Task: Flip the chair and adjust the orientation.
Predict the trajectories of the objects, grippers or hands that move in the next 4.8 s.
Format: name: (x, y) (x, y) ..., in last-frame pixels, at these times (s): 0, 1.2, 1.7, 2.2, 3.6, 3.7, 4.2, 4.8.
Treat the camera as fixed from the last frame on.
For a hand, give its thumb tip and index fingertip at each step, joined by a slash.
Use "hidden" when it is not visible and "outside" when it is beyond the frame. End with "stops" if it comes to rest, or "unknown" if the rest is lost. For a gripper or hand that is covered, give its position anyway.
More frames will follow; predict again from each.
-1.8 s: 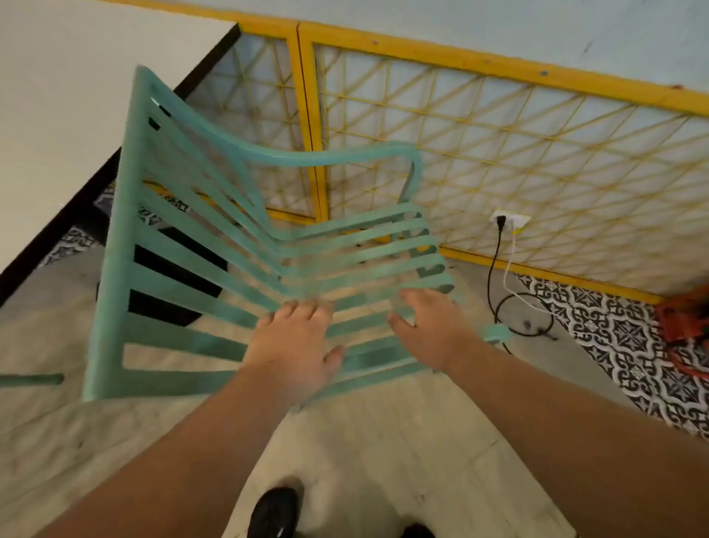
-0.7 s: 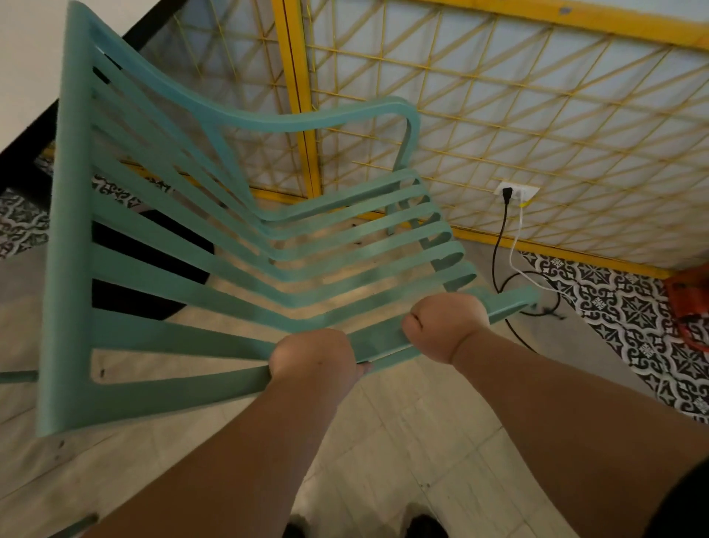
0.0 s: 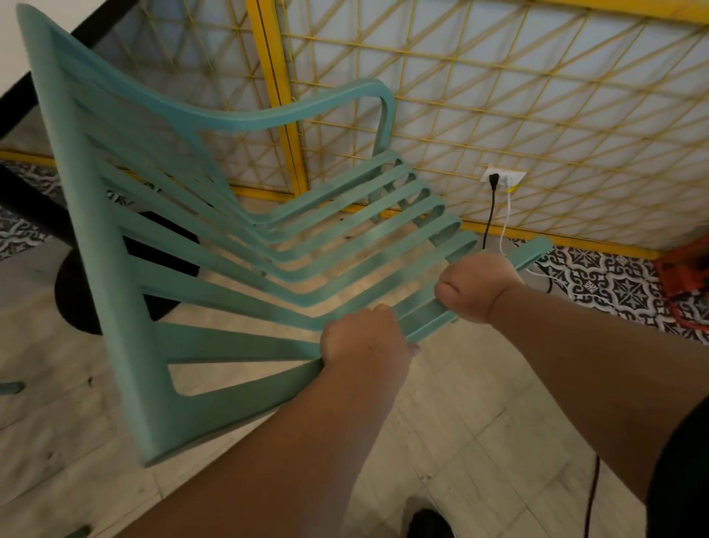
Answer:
mint green slatted armchair: (290, 272) (284, 274) (325, 272) (330, 262) (326, 273) (324, 260) (345, 308) (354, 295)
left hand: (418, 342)/(377, 327) (317, 372)/(308, 365) unknown
right hand: (435, 276)/(465, 291) (352, 329)/(371, 343) (429, 340)/(443, 351) (434, 338)/(453, 350) (419, 389)/(405, 426) (420, 380)/(408, 416) (483, 380)/(483, 430) (477, 381)/(465, 411)

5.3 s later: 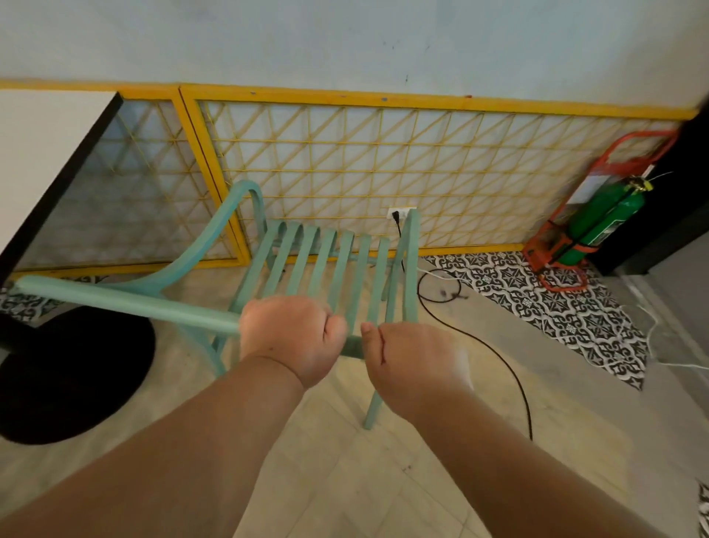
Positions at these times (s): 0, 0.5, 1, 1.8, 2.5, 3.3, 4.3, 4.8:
mint green slatted armchair: (310, 291) (281, 290) (288, 289) (289, 288) (276, 281) (252, 291) (276, 288) (269, 290)
left hand: (335, 316)/(316, 333) (246, 291)/(213, 315) (239, 288)/(212, 318) (283, 299)/(260, 343) (276, 295)/(262, 332) (207, 310)/(147, 356) (288, 329)/(243, 395) (293, 349)/(243, 381)
right hand: (363, 320)/(383, 361) (369, 315)/(380, 350) (375, 308)/(389, 343) (425, 289)/(441, 318) (316, 304)/(321, 318) (326, 310)/(328, 312) (375, 282)/(393, 298) (368, 272)/(394, 296)

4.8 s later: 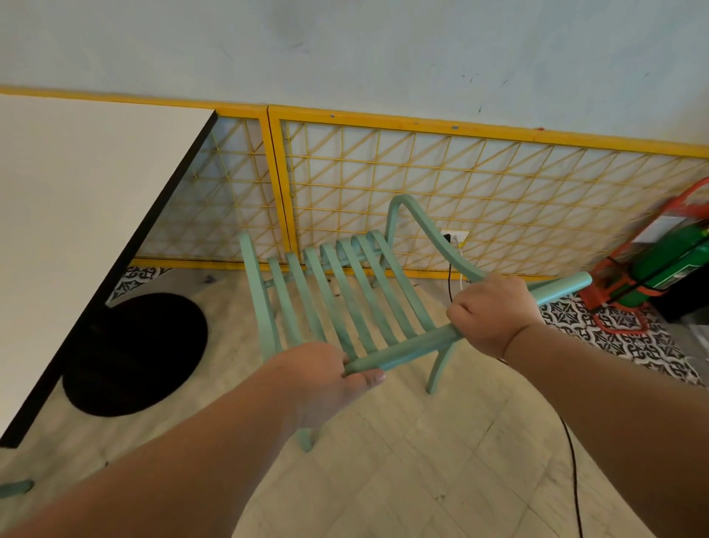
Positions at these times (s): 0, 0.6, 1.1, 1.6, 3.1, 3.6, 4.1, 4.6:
mint green slatted armchair: (360, 311) (362, 312) (347, 320) (345, 323) (398, 349) (389, 355) (378, 352) (377, 351)
left hand: (384, 371)/(333, 395) (388, 372)/(336, 393) (322, 382)/(321, 380) (304, 392)/(320, 392) (407, 418)/(395, 436) (412, 420)/(397, 432) (338, 374)/(314, 397) (333, 370)/(315, 394)
right hand: (457, 304)/(475, 329) (426, 308)/(450, 292) (428, 301)/(429, 302) (428, 300)/(427, 297) (439, 331)/(468, 344) (424, 410)/(458, 409) (427, 403)/(463, 403) (429, 405)/(463, 396)

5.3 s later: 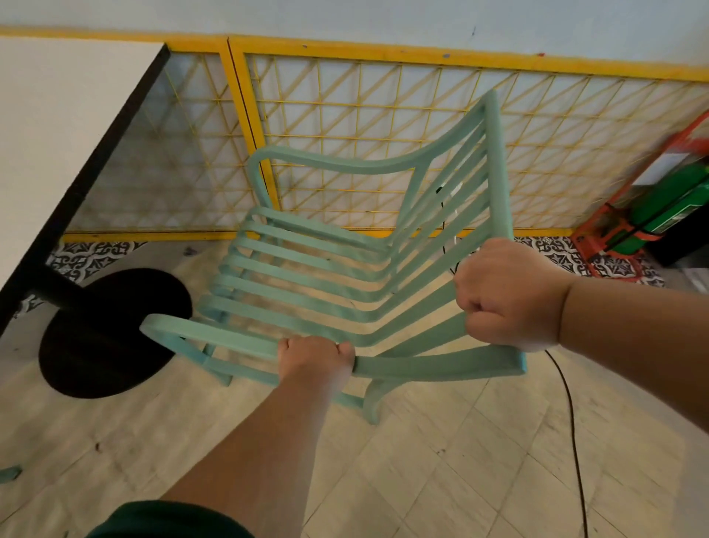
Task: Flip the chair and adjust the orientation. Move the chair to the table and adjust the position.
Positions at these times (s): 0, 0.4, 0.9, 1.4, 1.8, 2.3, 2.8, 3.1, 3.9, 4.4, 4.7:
mint green slatted armchair: (360, 288) (358, 289) (361, 287) (363, 289) (365, 287) (362, 276) (364, 270) (356, 258) stops
left hand: (338, 336)/(327, 369) (334, 336)/(324, 361) (340, 336)/(325, 366) (286, 307)/(263, 315) (273, 320)/(260, 341) (301, 314)/(283, 347) (309, 297)/(299, 311) (281, 296)/(263, 262) outside/(12, 41) unknown
right hand: (464, 308)/(496, 302) (453, 316)/(470, 316) (417, 356)/(449, 312) (422, 355)/(445, 295) (429, 352)/(447, 291) (466, 312)/(473, 252) (464, 300)/(475, 233) (476, 309)/(481, 218) (630, 218)/outside unknown

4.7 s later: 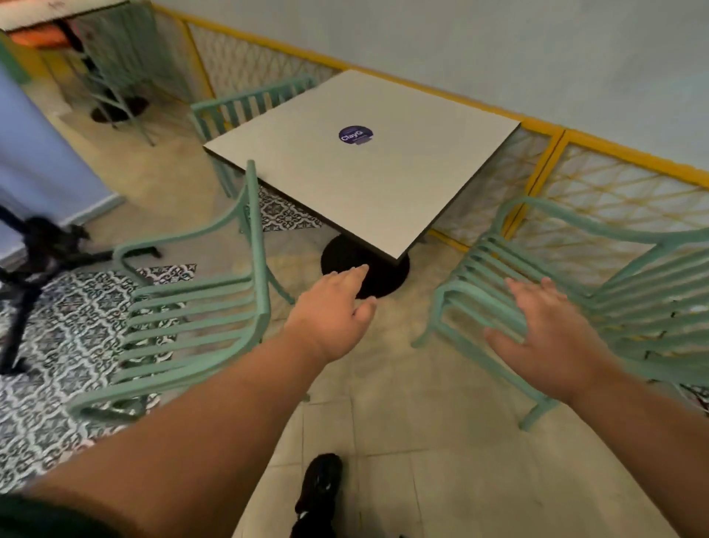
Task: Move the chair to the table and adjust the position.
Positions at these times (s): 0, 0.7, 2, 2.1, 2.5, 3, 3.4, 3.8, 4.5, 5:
mint green slatted armchair: (211, 311) (211, 311) (202, 312) (202, 312) (199, 315) (190, 316) (186, 317) (185, 316) (175, 309) (170, 312)
left hand: (371, 295)/(363, 260) (124, 345)/(127, 313) (161, 365)/(151, 386) (161, 366)/(151, 386) (152, 363)/(141, 381) (125, 355)/(114, 368) (124, 345)/(127, 353) (151, 345)/(151, 365) (162, 349)/(152, 366) (155, 349)/(146, 363)
right hand: (485, 327)/(509, 281) (231, 356)/(266, 308) (188, 352)/(214, 367) (192, 351)/(214, 367) (194, 351)/(209, 355) (150, 354)/(174, 363) (156, 357)/(172, 357) (165, 372)/(169, 368) (189, 320)/(203, 318) (174, 316)/(188, 321)

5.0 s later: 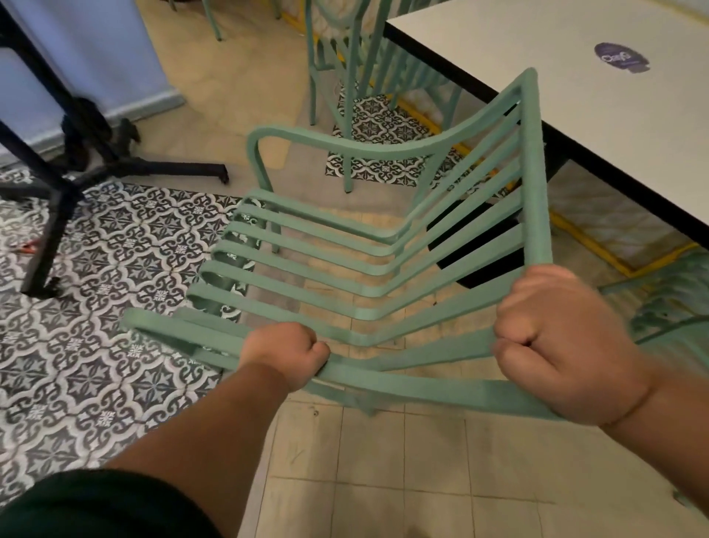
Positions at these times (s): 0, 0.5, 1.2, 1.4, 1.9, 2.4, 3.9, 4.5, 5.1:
mint green slatted armchair: (374, 288) (357, 280) (343, 281) (345, 282) (348, 273) (354, 279) (355, 274) (369, 258) (371, 250)
left hand: (324, 339)/(300, 355) (263, 312)/(243, 320) (328, 341)/(333, 346) (314, 342)/(302, 360) (314, 341)/(301, 357) (312, 341)/(301, 356) (358, 358)/(348, 359) (342, 349)/(346, 355) (243, 311)/(257, 312)
right hand: (495, 329)/(537, 350) (382, 333)/(425, 356) (375, 330)/(408, 347) (378, 330)/(411, 346) (412, 253)/(428, 248) (435, 237)/(470, 248) (437, 270)/(474, 295) (481, 230)/(517, 255) (446, 253)/(480, 289)

